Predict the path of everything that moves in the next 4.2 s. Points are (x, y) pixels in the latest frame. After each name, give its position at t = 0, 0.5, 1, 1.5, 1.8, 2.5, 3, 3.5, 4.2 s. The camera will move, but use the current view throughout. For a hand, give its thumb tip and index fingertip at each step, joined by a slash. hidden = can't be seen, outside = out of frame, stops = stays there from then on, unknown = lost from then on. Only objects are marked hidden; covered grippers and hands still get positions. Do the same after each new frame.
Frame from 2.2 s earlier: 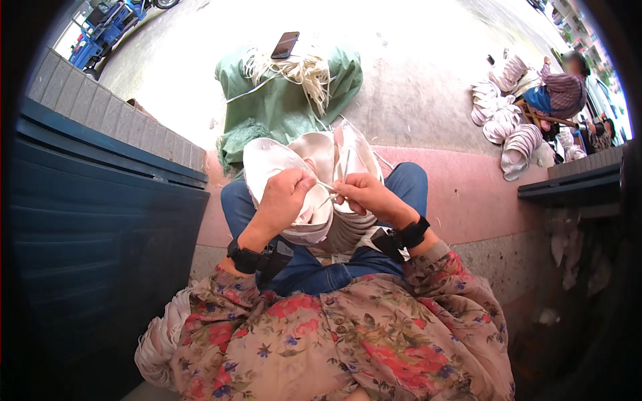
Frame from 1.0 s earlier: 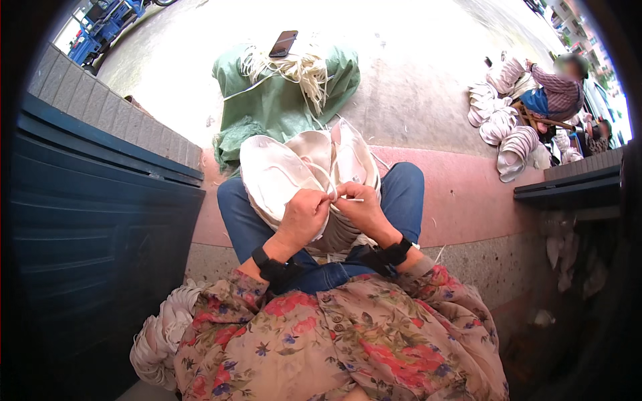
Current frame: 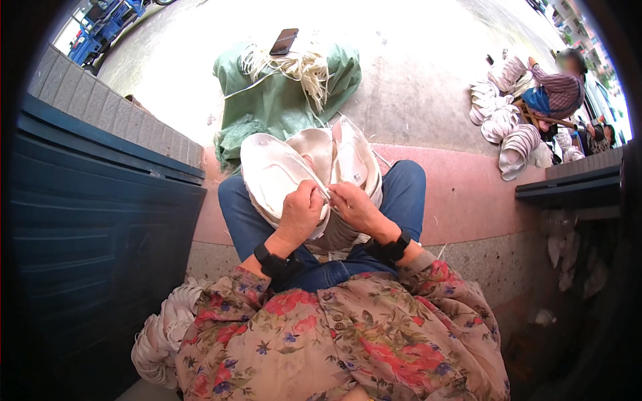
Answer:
stack of white shoe uppers: (279, 179) (279, 179) (279, 179) (279, 179) (279, 179) (283, 187) (283, 182) (292, 187) (296, 160)
pink and white shoe upper: (355, 160) (355, 160) (355, 160) (355, 160) (355, 160) (355, 160) (339, 158) (396, 162) (390, 171)
thin white tying string: (328, 195) (328, 199) (337, 205) (336, 200) (337, 217) (329, 194) (335, 187) (340, 181) (329, 188)
left hand: (317, 190)/(315, 190) (314, 194)/(311, 195) (322, 207)/(322, 195) (329, 211)/(332, 199) (322, 214)/(322, 203) (251, 173)/(241, 165) (315, 178)/(313, 156) (260, 190)/(255, 170) (308, 185)/(312, 167)
right hand: (330, 197)/(326, 192) (336, 195)/(330, 188) (358, 180)/(354, 177) (344, 199)/(338, 194) (356, 212)/(354, 186) (350, 199)/(341, 179) (316, 192)/(318, 179) (411, 172)/(402, 165) (397, 178)/(389, 174)

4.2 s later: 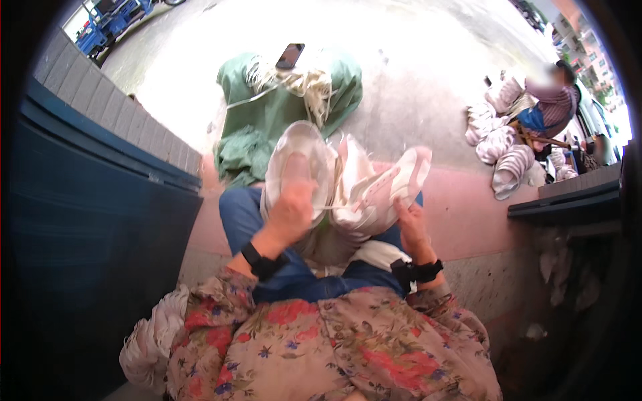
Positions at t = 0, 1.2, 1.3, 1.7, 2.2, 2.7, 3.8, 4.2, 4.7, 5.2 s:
stack of white shoe uppers: (298, 178) (202, 67) (201, 72) (224, 188) (228, 205) stops
pink and white shoe upper: (389, 192) (317, 64) (317, 70) (318, 183) (319, 192) (314, 193) (313, 187) (311, 192) (312, 196) (309, 199)
thin white tying string: (330, 208) (237, 60) (241, 67) (277, 215) (275, 221) (273, 227) stops
left hand: (310, 203)/(314, 186) (197, 59)/(183, 71) (195, 64)/(183, 75) (269, 221)/(261, 224) (295, 205)/(287, 201) (299, 211)/(291, 208) (320, 209)/(324, 211) (323, 213)/(322, 217) (325, 221)/(323, 221) (330, 227)/(324, 228)
right hand: (396, 199)/(387, 196) (355, 44)/(344, 63) (350, 50)/(338, 70) (337, 185)/(326, 182) (344, 189)/(332, 186) (330, 215)/(336, 196) (327, 172)/(325, 168) (322, 162)/(323, 160) (319, 161)/(317, 158) (330, 140)/(333, 143)

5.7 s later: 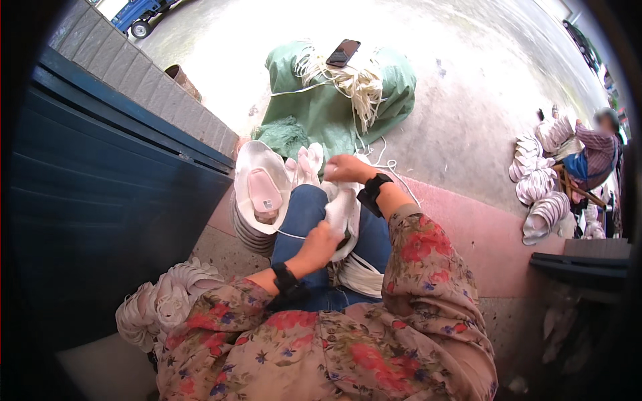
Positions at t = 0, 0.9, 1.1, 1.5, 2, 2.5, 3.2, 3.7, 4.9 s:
left hand: (340, 236)/(331, 231) (349, 239)/(347, 243) (336, 243)/(326, 233) (334, 228)/(344, 211) (329, 226)/(343, 212) (321, 221)/(321, 212) (336, 229)/(343, 235) (326, 237)/(329, 245) (349, 270)/(345, 277)
right hand: (328, 179)/(328, 171) (359, 229)/(357, 208) (356, 238)/(356, 207) (359, 222)/(363, 199) (355, 235)/(353, 207) (342, 235)/(340, 224) (360, 222)/(364, 207) (359, 238)/(362, 222) (415, 246)/(420, 248)

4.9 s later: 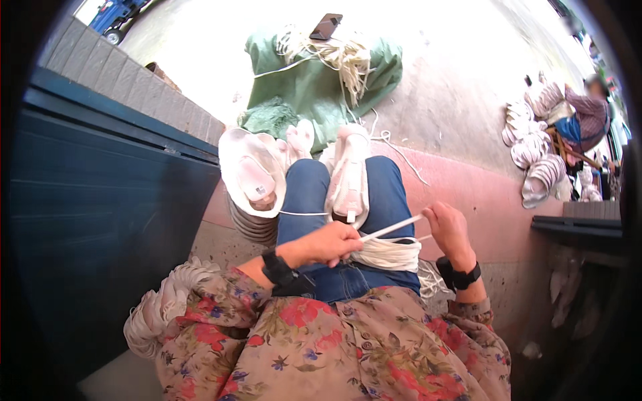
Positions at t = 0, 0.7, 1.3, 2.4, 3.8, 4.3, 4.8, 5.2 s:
flat white shoelace: (391, 229) (360, 198) (358, 168) stops
left hand: (362, 246)/(358, 254) (331, 179)/(329, 173) (354, 168)/(344, 165) (350, 166)/(343, 164) stops
right hand: (427, 213)/(432, 215) (364, 197)/(359, 203) (369, 173)/(363, 170) (364, 167)/(366, 171) stops

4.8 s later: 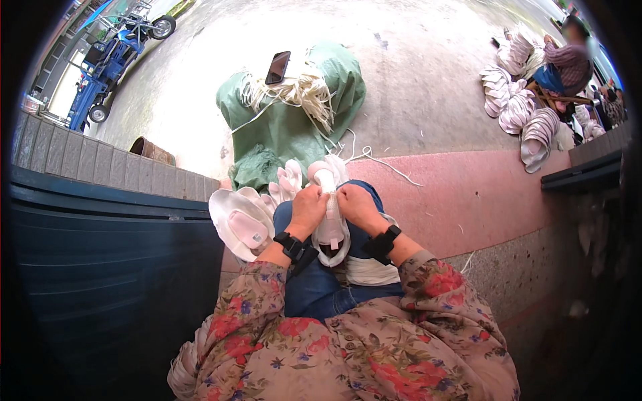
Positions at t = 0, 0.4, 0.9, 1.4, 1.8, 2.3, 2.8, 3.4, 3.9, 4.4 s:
flat white shoelace: (332, 192) (332, 191) (333, 199) (324, 190) (330, 191) (280, 192) (278, 216) (236, 234) (288, 208) (284, 212)
left hand: (328, 194)/(321, 195) (327, 193)/(321, 195) (330, 198)/(324, 201) (326, 193)/(318, 190) (324, 201)/(325, 197) (153, 203)/(154, 203) (98, 292)/(102, 295) (123, 251)/(126, 247) (193, 246)/(195, 238) (323, 199)/(327, 202)
right hand: (340, 193)/(344, 197) (337, 190)/(341, 195) (340, 197)/(343, 197) (332, 189)/(329, 185) (335, 196)/(332, 189) (350, 202)/(347, 191) (441, 192)/(435, 185) (596, 173)/(597, 158) (397, 215)/(392, 213) (352, 210)/(349, 204)

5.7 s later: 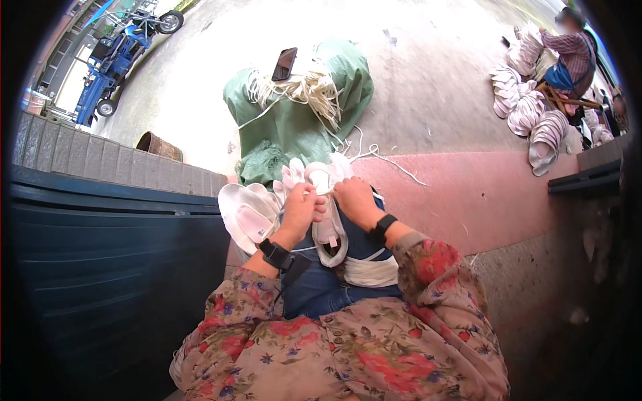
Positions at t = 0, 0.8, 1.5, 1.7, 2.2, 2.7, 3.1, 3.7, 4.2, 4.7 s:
pink and white shoe upper: (326, 215) (322, 209) (291, 217) (291, 217) (317, 220) (316, 220) (318, 221) (321, 220) (303, 225) (300, 224)
flat white shoelace: (327, 192) (340, 190) (306, 197) (321, 195) (368, 203) (369, 210) (334, 204) (344, 214) (324, 197) (327, 196)
left hand: (317, 194)/(318, 191) (335, 201)/(334, 200) (294, 256)/(294, 256) (302, 196)/(303, 194) (322, 179)/(310, 180) (316, 177)/(306, 180) (316, 177)/(306, 179) (324, 176)/(313, 172) (314, 205)/(313, 203) (313, 199)/(312, 201)
right hand: (337, 194)/(341, 193) (338, 203)/(341, 199) (319, 261)/(314, 258) (331, 238)/(332, 239) (551, 227)/(548, 221) (477, 208)/(472, 209) (338, 213)/(346, 220) (357, 227)/(368, 230) (335, 209)/(336, 207) (335, 218)/(336, 217)

